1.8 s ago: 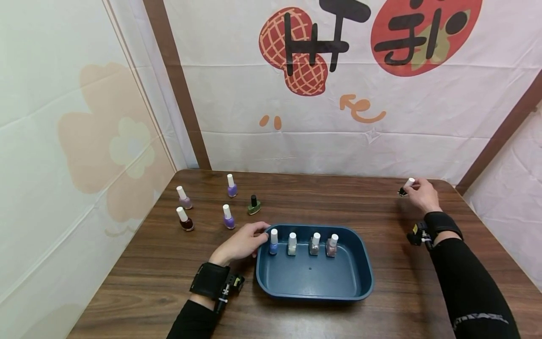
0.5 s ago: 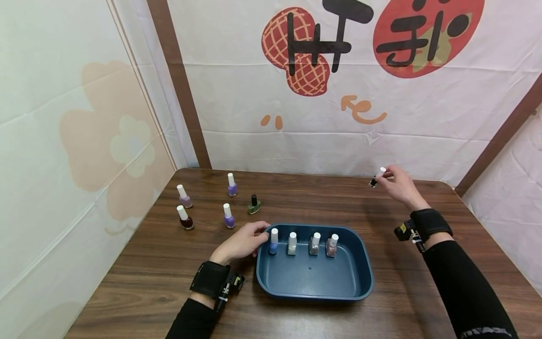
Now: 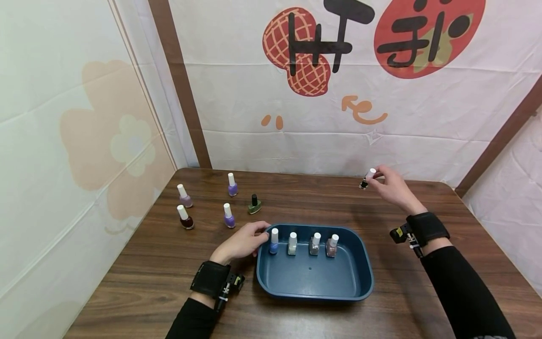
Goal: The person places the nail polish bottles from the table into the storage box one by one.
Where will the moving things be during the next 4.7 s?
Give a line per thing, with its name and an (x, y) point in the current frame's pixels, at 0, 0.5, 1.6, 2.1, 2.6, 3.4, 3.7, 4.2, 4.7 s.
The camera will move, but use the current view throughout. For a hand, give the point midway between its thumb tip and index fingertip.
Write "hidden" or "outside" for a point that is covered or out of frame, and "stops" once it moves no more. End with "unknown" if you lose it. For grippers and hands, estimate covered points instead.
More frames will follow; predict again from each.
black nail polish bottle with white cap: (368, 180) (360, 185) (354, 200) (352, 209) (351, 217) (351, 227) (351, 229) (352, 234) (350, 240)
right hand: (357, 178) (349, 184) (342, 200) (341, 210) (340, 217) (341, 226) (341, 228) (339, 231) (338, 237)

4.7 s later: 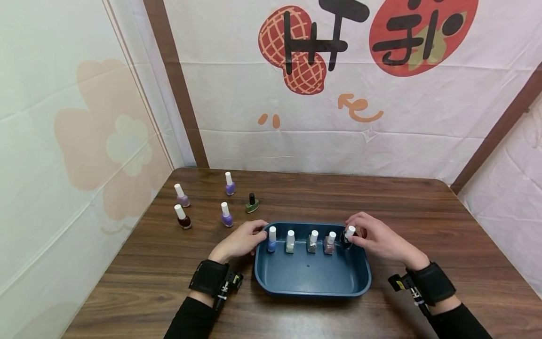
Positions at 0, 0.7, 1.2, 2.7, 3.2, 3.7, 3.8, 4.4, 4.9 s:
right hand: (335, 234) (334, 243) (334, 244) (332, 243) (334, 240) (343, 215) (343, 213) (327, 222) (326, 225)

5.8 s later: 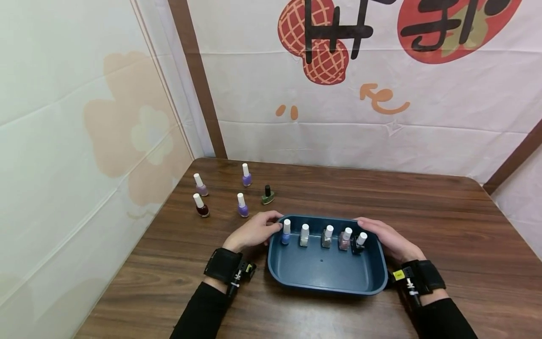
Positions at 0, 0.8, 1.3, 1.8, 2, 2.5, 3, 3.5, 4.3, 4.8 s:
left hand: (272, 222) (223, 183) (224, 196) (229, 201) (230, 202) (231, 204) (232, 205) (232, 205) (234, 204) (238, 205)

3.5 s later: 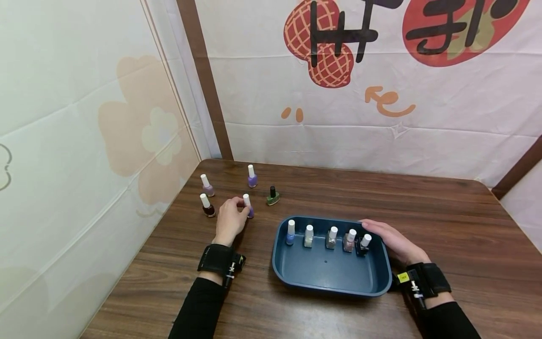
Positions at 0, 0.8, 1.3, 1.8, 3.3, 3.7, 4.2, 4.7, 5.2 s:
purple nail polish bottle with white cap: (249, 207) (251, 206) (255, 207) (259, 207) (272, 213) (273, 215) (276, 220) (281, 226) (286, 234)
left hand: (237, 205) (239, 204) (243, 205) (248, 205) (259, 216) (260, 217) (263, 221) (266, 225) (273, 232)

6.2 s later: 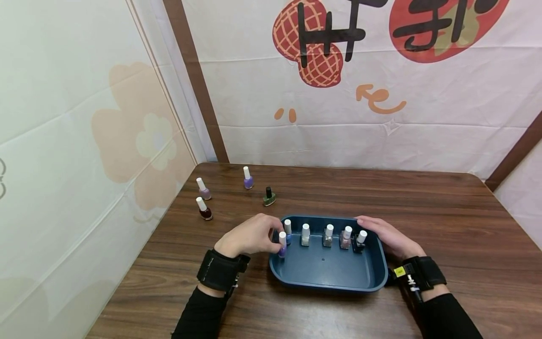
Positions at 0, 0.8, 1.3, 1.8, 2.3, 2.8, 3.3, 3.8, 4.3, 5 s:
purple nail polish bottle with white cap: (282, 245) (281, 253) stops
left hand: (272, 245) (269, 251) (270, 253) (271, 254) (273, 253) (275, 251) (274, 242) (258, 219) (245, 210) (196, 188)

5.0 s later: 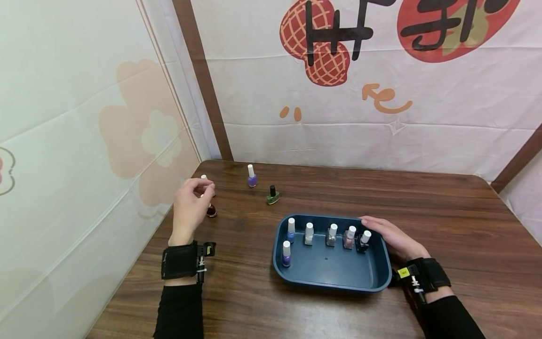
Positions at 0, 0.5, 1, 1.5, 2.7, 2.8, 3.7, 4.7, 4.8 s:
dark red nail polish bottle with white cap: (210, 209) (210, 209) (210, 209) (210, 209) (209, 206) (209, 205) (211, 204) (223, 197) (225, 197)
left hand: (202, 185) (189, 188) (190, 194) (193, 199) (196, 204) (196, 204) (198, 202) (212, 198) (214, 197)

